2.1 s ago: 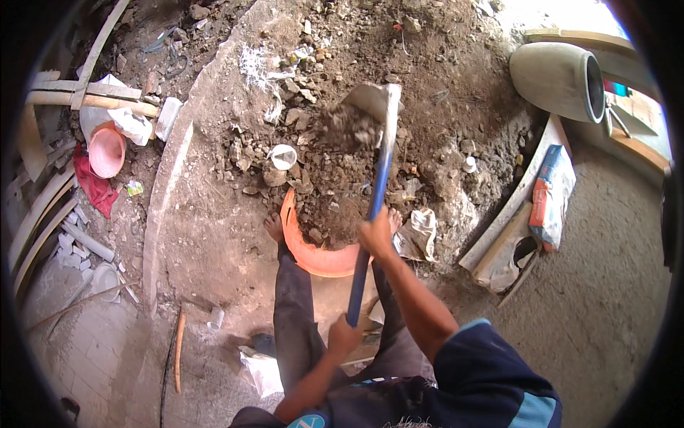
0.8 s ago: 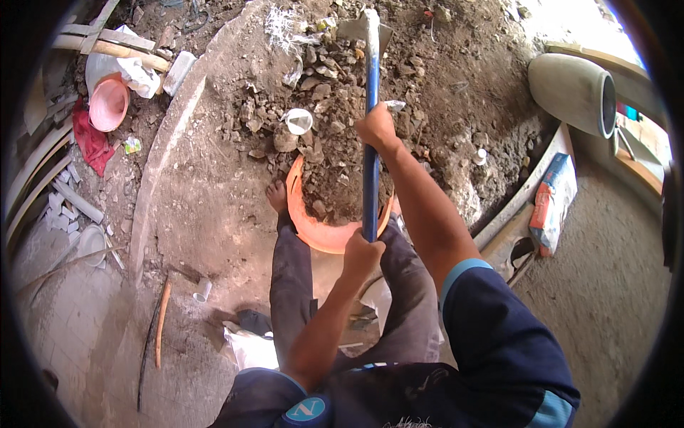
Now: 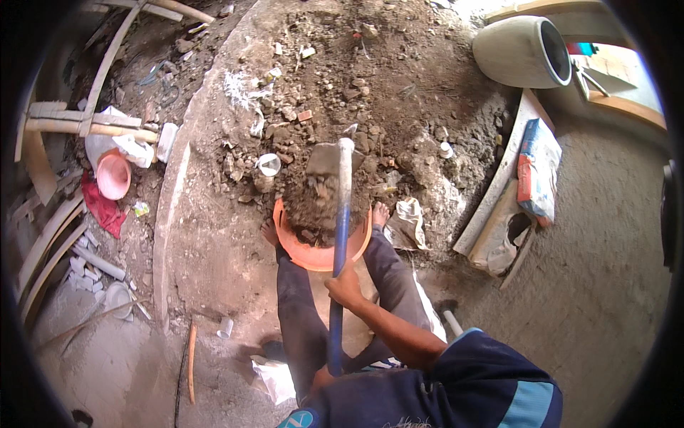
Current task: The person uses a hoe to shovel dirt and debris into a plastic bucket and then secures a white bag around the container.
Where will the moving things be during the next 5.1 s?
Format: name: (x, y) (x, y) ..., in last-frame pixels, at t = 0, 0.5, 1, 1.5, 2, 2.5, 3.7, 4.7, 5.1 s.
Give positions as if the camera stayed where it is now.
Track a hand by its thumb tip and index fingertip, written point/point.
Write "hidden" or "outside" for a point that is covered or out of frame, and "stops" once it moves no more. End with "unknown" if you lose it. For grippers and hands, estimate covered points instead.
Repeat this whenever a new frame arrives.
hoe with blue handle: (342, 230) (372, 116) (356, 194) (339, 263) (364, 205) (331, 166) (394, 199) (357, 203) (334, 250)
left hand: (345, 366)/(341, 359) (346, 192)/(344, 190) (327, 297)/(323, 294) (296, 379)/(292, 374) (309, 329)/(302, 324) (326, 266)/(323, 262) (340, 322)/(335, 313) (358, 306)/(353, 302) (305, 390)/(302, 387)
right hand: (330, 276)/(341, 263) (371, 112)/(374, 113) (345, 209)/(347, 212) (317, 288)/(326, 284) (335, 241)/(340, 237) (322, 176)/(327, 176) (369, 227)/(383, 217) (353, 202)/(367, 197) (328, 253)/(338, 243)

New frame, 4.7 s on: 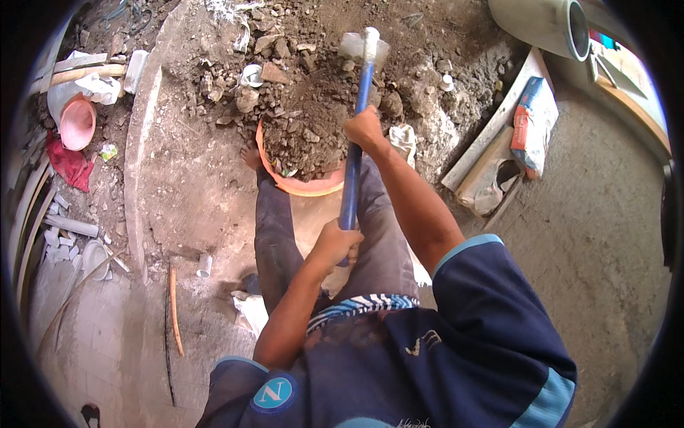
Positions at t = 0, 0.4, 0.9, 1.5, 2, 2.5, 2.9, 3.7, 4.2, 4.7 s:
hoe with blue handle: (359, 123) (329, 172) (366, 89) (342, 124) (330, 176) (341, 78) (302, 83) (331, 180) (364, 152) (379, 95)
left hand: (362, 238)/(357, 234) (304, 335)/(300, 331) (328, 225)/(322, 221) (357, 232)/(352, 231) (305, 345)/(300, 343) (320, 225)/(315, 225) (329, 189)/(323, 189) (305, 336)/(301, 330) (303, 289)/(296, 282) (377, 194)/(370, 189)
right hand: (351, 123)/(366, 118) (320, 178)/(330, 167) (361, 78)/(374, 72) (332, 95)/(346, 87) (314, 195)/(330, 180) (327, 78)/(341, 67) (282, 57)/(294, 47) (317, 193)/(331, 183) (359, 162)/(374, 151) (383, 71)/(396, 72)

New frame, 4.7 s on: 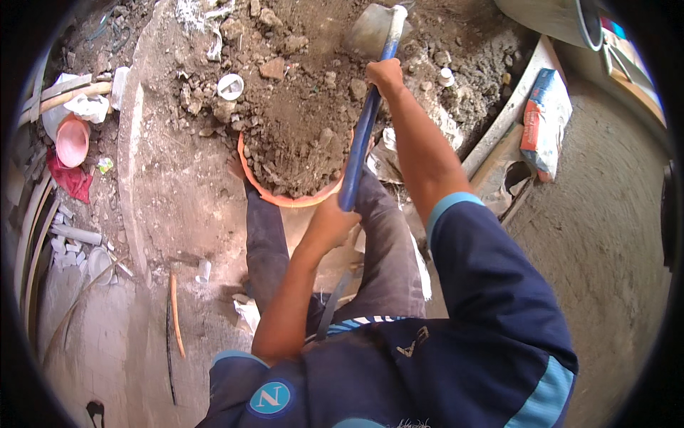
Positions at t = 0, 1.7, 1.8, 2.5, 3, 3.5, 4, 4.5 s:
hoe with blue handle: (374, 94) (355, 104) (355, 95) outside outside stops
left hand: (356, 213)/(349, 207) (312, 265)/(298, 252) (316, 246)/(300, 232) outside (311, 191)/(304, 167) (176, 295)/(174, 287) (210, 284)/(208, 271) (245, 297)/(235, 286)
right hand: (373, 68)/(389, 68) (352, 110)/(364, 102) (361, 107)/(375, 97) (416, 276)/(417, 270) (355, 304)/(352, 300) (345, 311)/(347, 305) (373, 312)/(376, 305) (362, 319)/(362, 314)

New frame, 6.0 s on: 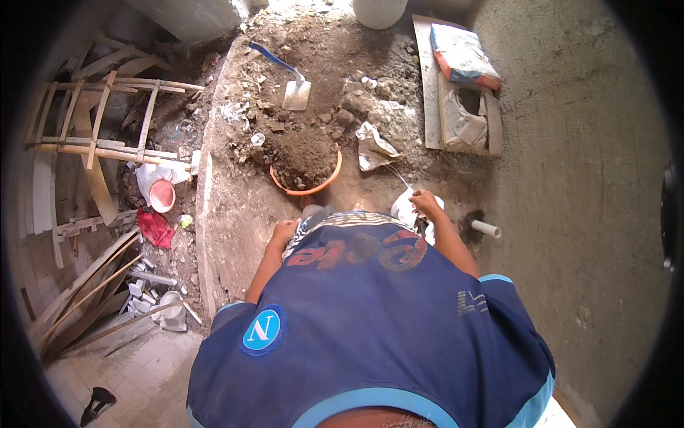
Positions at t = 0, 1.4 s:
left hand: (301, 221)/(294, 225) (285, 232)/(284, 233)
right hand: (411, 201)/(412, 201) (415, 236)/(419, 238)

